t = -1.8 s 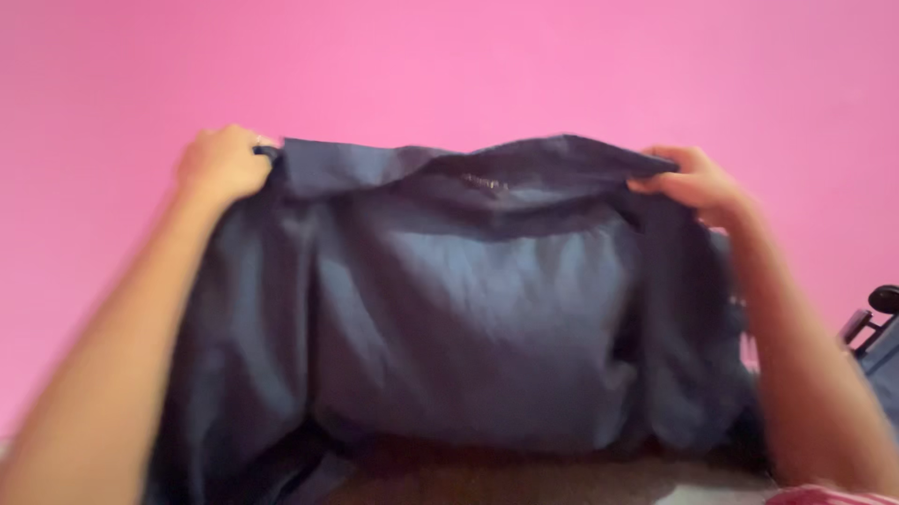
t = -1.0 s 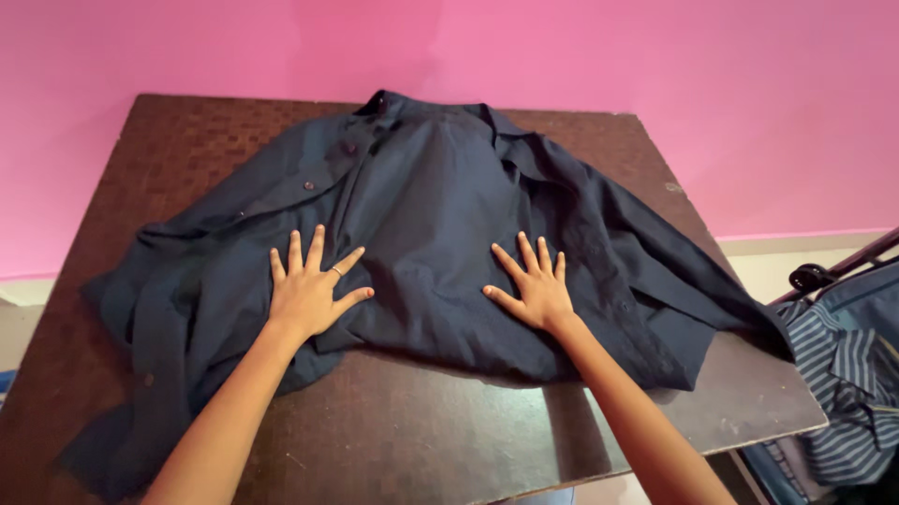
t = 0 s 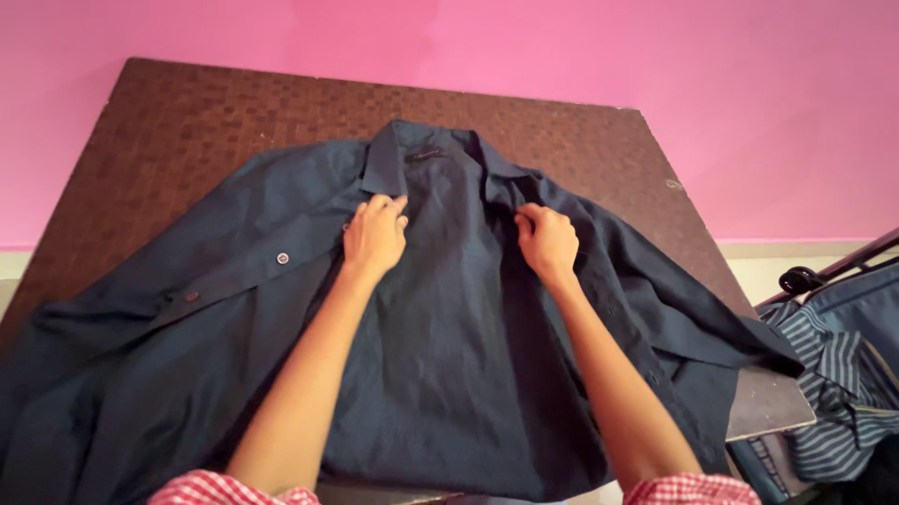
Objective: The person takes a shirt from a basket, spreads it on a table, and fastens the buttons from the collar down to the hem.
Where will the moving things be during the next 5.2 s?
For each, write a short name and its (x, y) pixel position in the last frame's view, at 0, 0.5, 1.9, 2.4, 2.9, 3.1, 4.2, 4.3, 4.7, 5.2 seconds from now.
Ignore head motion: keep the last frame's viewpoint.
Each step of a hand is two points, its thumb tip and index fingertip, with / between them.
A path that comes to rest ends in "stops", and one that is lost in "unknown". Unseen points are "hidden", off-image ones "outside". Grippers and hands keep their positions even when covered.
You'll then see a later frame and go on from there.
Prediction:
left hand: (401, 218)/(402, 203) (419, 221)/(414, 210) (435, 201)/(437, 193) (428, 198)/(429, 191) (437, 205)/(435, 196) (430, 201)/(433, 199) (429, 203)/(432, 202) (427, 203)/(432, 202) (432, 202)/(438, 200) (425, 203)/(430, 202)
right hand: (518, 218)/(521, 210) (453, 221)/(486, 198) (454, 206)/(459, 203) (461, 212)/(451, 201) (445, 210)/(450, 201) stops

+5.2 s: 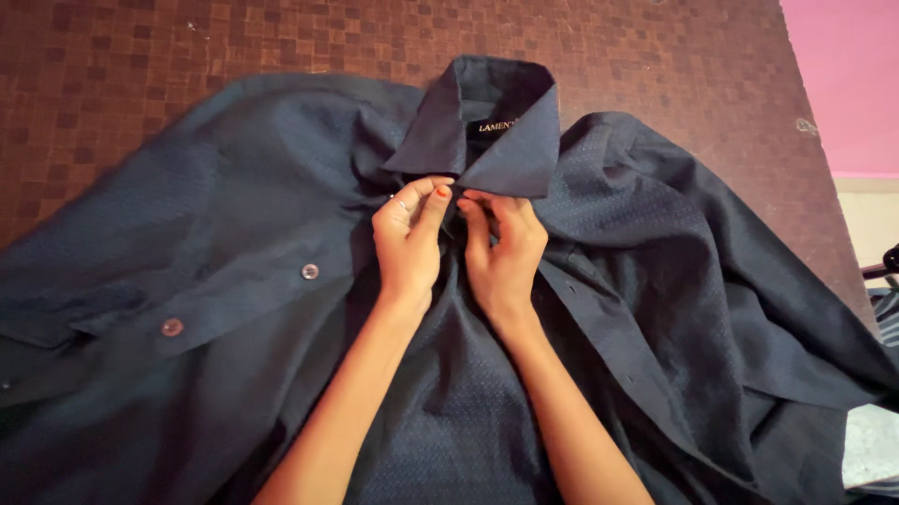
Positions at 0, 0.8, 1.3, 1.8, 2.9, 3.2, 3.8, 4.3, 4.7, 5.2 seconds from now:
navy button-up shirt: (457, 344) (447, 334) (445, 322) (439, 351) (436, 322) stops
left hand: (445, 185)/(452, 182) (437, 185)/(432, 174) (265, 271)/(259, 208) (283, 236)/(283, 230) (431, 226)/(426, 221) (435, 228)/(433, 219) (439, 230)/(437, 222) (435, 229)/(434, 222) (433, 232)/(436, 221) (432, 224)/(426, 212)
right hand: (469, 200)/(475, 193) (485, 198)/(495, 186) (602, 293)/(615, 244) (656, 294)/(639, 249) (450, 221)/(457, 218) (457, 225)/(461, 216) (458, 229)/(468, 220) (472, 234)/(453, 228) (452, 246)/(452, 234) (447, 237)/(450, 232)

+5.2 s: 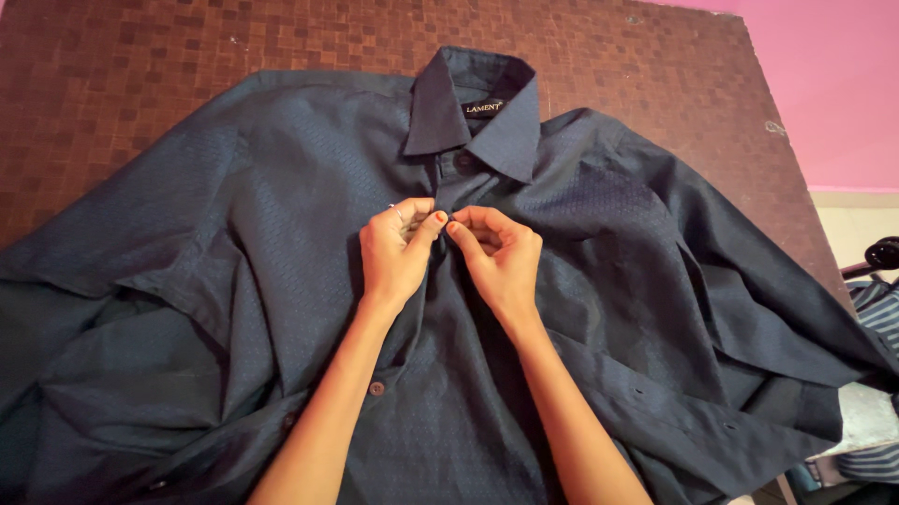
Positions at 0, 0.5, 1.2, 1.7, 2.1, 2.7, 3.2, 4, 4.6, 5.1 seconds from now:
navy button-up shirt: (449, 306) (446, 307) (447, 302) (448, 297) (451, 272) (442, 274) (420, 272) (442, 285) (450, 291) (447, 294)
left hand: (439, 212)/(433, 202) (440, 213)/(450, 205) (444, 209)/(436, 214) (448, 222)/(439, 211) (447, 280)/(415, 208) (399, 231)/(398, 231) (366, 218)/(362, 208) (434, 254)/(436, 242) (443, 267)/(442, 256) (438, 264)/(441, 252)
right hand: (454, 224)/(457, 219) (459, 217)/(457, 212) (461, 212)/(462, 209) (466, 201)/(464, 201) (471, 179)/(470, 170) (485, 230)/(485, 229) (433, 264)/(448, 251) (454, 258)/(459, 245) (482, 261)/(468, 259) (459, 268)/(458, 261)

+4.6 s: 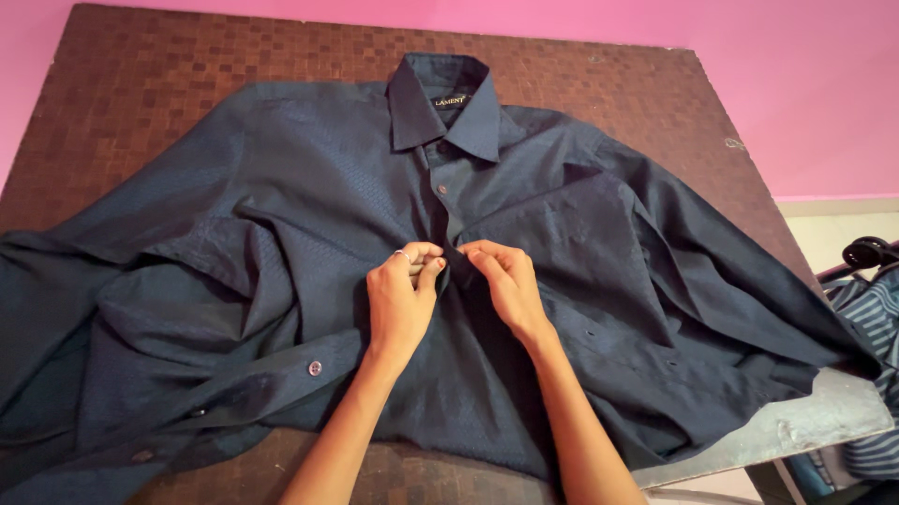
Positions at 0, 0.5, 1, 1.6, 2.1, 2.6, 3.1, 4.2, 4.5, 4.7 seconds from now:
navy button-up shirt: (447, 281) (443, 284) (436, 283) (432, 285) (433, 283) (435, 275) (432, 254) (433, 253) (440, 205) (437, 193)
left hand: (438, 258)/(437, 248) (434, 256)/(437, 247) (422, 259)/(423, 246) (428, 251)/(424, 240) (426, 251)/(432, 244) (409, 256)/(391, 228) (409, 247)/(371, 189) (398, 359)/(402, 313) (307, 202)/(331, 170) (229, 185)/(231, 168)
right hand: (473, 253)/(461, 254) (453, 259)/(452, 255) (440, 263)/(447, 255) (445, 256)/(447, 248) (451, 250)/(449, 246) (466, 247)/(478, 228) (469, 233)/(488, 192) (575, 323)/(564, 304) (553, 287)/(545, 257) (596, 246)/(591, 227)

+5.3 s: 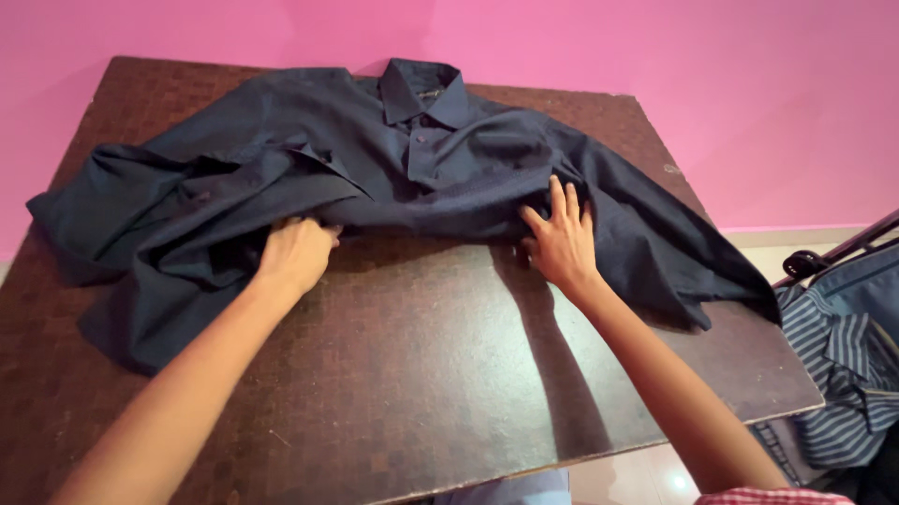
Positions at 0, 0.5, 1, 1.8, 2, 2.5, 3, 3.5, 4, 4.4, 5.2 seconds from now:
navy button-up shirt: (421, 189) (424, 184) (433, 250) (431, 259) (428, 264) (425, 267) (421, 251) (421, 243) stops
left hand: (338, 240)/(338, 232) (234, 46)/(259, 49) (251, 325)/(260, 289) (319, 338)/(317, 291) (372, 316)/(357, 291) (404, 256)/(401, 250) (412, 231)/(407, 226) (413, 220)/(411, 216) (412, 226)/(412, 219) (417, 223)/(416, 220) (416, 219)/(414, 218)
right hand: (526, 237)/(528, 210) (495, 252)/(492, 204) (683, 439)/(612, 404) (626, 332)/(594, 308) (580, 331)/(553, 308) (431, 260)/(440, 245) (430, 225)/(434, 217) (427, 222)/(430, 221) (433, 230)/(424, 231) stops

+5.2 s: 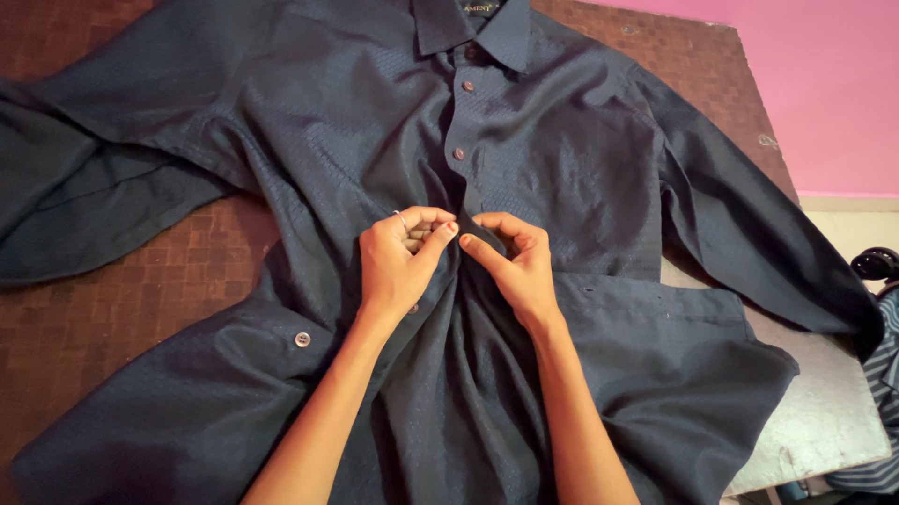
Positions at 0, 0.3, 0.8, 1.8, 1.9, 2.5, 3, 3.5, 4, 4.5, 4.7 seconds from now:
navy button-up shirt: (457, 250) (458, 248) (451, 253) (455, 258) (456, 253) (443, 247) (442, 263) (462, 343) (457, 265) (442, 214) (437, 216)
left hand: (451, 223)/(449, 217) (451, 224)/(449, 216) (441, 223)/(444, 215) (419, 209)/(415, 196) (394, 219)/(376, 191) (377, 209)/(363, 164) (264, 304)/(264, 254) outside/(428, 464) (378, 350)/(338, 237) (378, 214)/(326, 130) (370, 186)/(332, 120)
right hand: (466, 240)/(465, 229) (487, 224)/(468, 230) (460, 231)/(463, 226) (515, 215)/(510, 208) (534, 229)/(535, 207) (536, 201)/(533, 171) (642, 276)/(651, 240) outside/(661, 492) (594, 329)/(594, 266) (588, 227)/(592, 188) (649, 268)/(641, 227)

